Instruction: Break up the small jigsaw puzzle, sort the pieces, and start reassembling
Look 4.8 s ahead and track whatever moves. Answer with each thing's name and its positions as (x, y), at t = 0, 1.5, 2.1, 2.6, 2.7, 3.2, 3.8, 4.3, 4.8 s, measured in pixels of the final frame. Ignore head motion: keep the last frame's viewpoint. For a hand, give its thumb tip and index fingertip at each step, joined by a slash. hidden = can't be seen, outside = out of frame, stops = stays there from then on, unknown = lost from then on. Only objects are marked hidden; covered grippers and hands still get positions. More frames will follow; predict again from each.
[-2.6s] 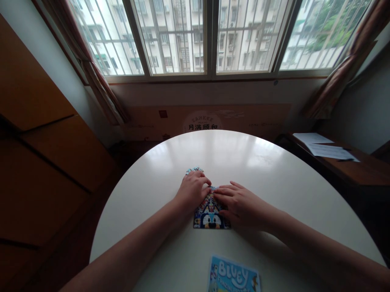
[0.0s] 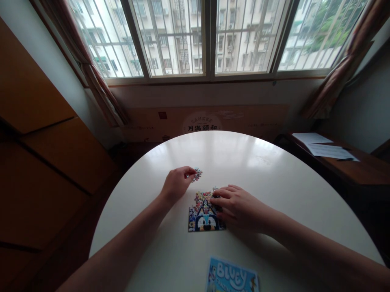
partly assembled Bluey jigsaw puzzle: (206, 213) (204, 214) (204, 214) (206, 212) (207, 211) (215, 207) (214, 210) stops
small jigsaw piece: (190, 175) hidden (191, 166) hidden hidden hidden hidden hidden hidden
left hand: (194, 176)/(197, 175) (211, 189)/(213, 187) (191, 167)/(190, 166) (187, 173)/(186, 173) (185, 172)/(185, 172) (209, 187)/(211, 186) (208, 191)/(211, 191) (208, 191)/(211, 190) (205, 189)/(212, 188)
right hand: (219, 214)/(207, 202) (219, 218)/(212, 209) (218, 217)/(209, 206) (219, 216)/(211, 204) (221, 216)/(214, 204) (226, 204)/(220, 195) (220, 212)/(213, 196) stops

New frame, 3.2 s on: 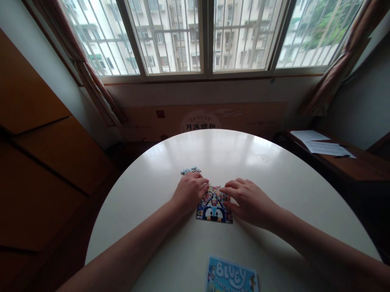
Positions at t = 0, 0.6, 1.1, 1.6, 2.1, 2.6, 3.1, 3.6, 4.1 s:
right hand: (226, 203)/(219, 194) (220, 211)/(213, 194) stops

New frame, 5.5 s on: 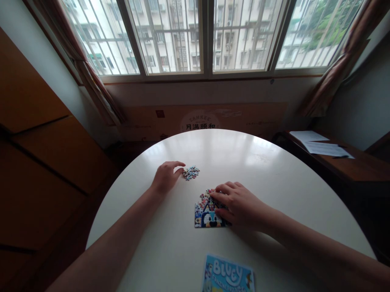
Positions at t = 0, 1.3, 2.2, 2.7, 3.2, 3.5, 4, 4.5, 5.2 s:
left hand: (182, 169)/(185, 166) (207, 193)/(212, 192) (182, 170)/(182, 169) (178, 174)/(176, 175) (192, 176)/(194, 178) (212, 193)/(212, 190) (210, 190)/(212, 189) (210, 188)/(214, 186) (207, 184)/(210, 183)
right hand: (216, 211)/(208, 196) (215, 221)/(208, 203) (215, 220)/(207, 200) (215, 219)/(207, 200) (213, 216)/(208, 200) (223, 207)/(219, 199) (222, 216)/(213, 206) (221, 215)/(214, 207) (224, 193)/(222, 193)

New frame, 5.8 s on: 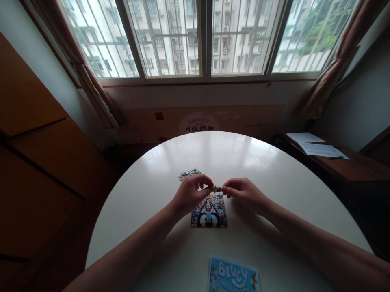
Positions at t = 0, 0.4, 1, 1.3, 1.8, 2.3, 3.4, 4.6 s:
small jigsaw piece: (214, 189) (216, 189) (215, 187) (185, 172) hidden hidden hidden hidden
left hand: (211, 189)/(214, 190) (215, 190)/(217, 189) (213, 188)/(216, 188) (186, 174)/(185, 172) (182, 180)/(183, 181) (194, 181)/(196, 182) (203, 200)/(201, 197) (195, 190)/(198, 191)
right hand: (221, 190)/(221, 194) (221, 189)/(220, 192) (221, 186)/(222, 192) (223, 187)/(225, 189) (216, 184)/(215, 185) (210, 171)/(208, 169) (222, 201)/(219, 194) (219, 213)/(209, 204)

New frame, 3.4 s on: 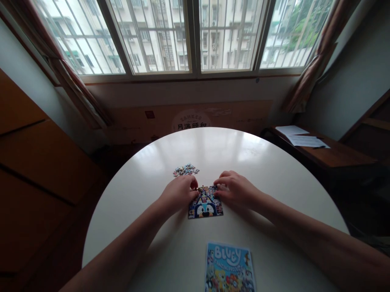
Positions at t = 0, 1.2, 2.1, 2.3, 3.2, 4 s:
left hand: (198, 193)/(196, 190) (190, 184)/(193, 185) (201, 189)/(203, 188) (202, 189)/(204, 188) (198, 190)/(206, 190) (200, 190)/(205, 192)
right hand: (216, 193)/(213, 187) (214, 203)/(204, 196) stops

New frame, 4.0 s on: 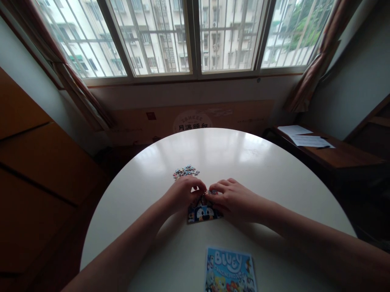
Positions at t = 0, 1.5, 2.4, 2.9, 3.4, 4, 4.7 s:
small dark jigsaw piece: hidden hidden hidden hidden hidden (180, 179) (193, 179)
left hand: (200, 193)/(205, 194) (181, 174)/(181, 175) (206, 193)/(207, 193) (206, 192)/(206, 190) (188, 174)/(187, 174) (180, 182)/(177, 182) (211, 189)/(214, 190)
right hand: (214, 206)/(205, 200) (215, 207)/(206, 199) (219, 209)/(209, 201) (220, 208)/(209, 201) (219, 208)/(209, 200) (219, 209)/(208, 199) (224, 208)/(217, 204)

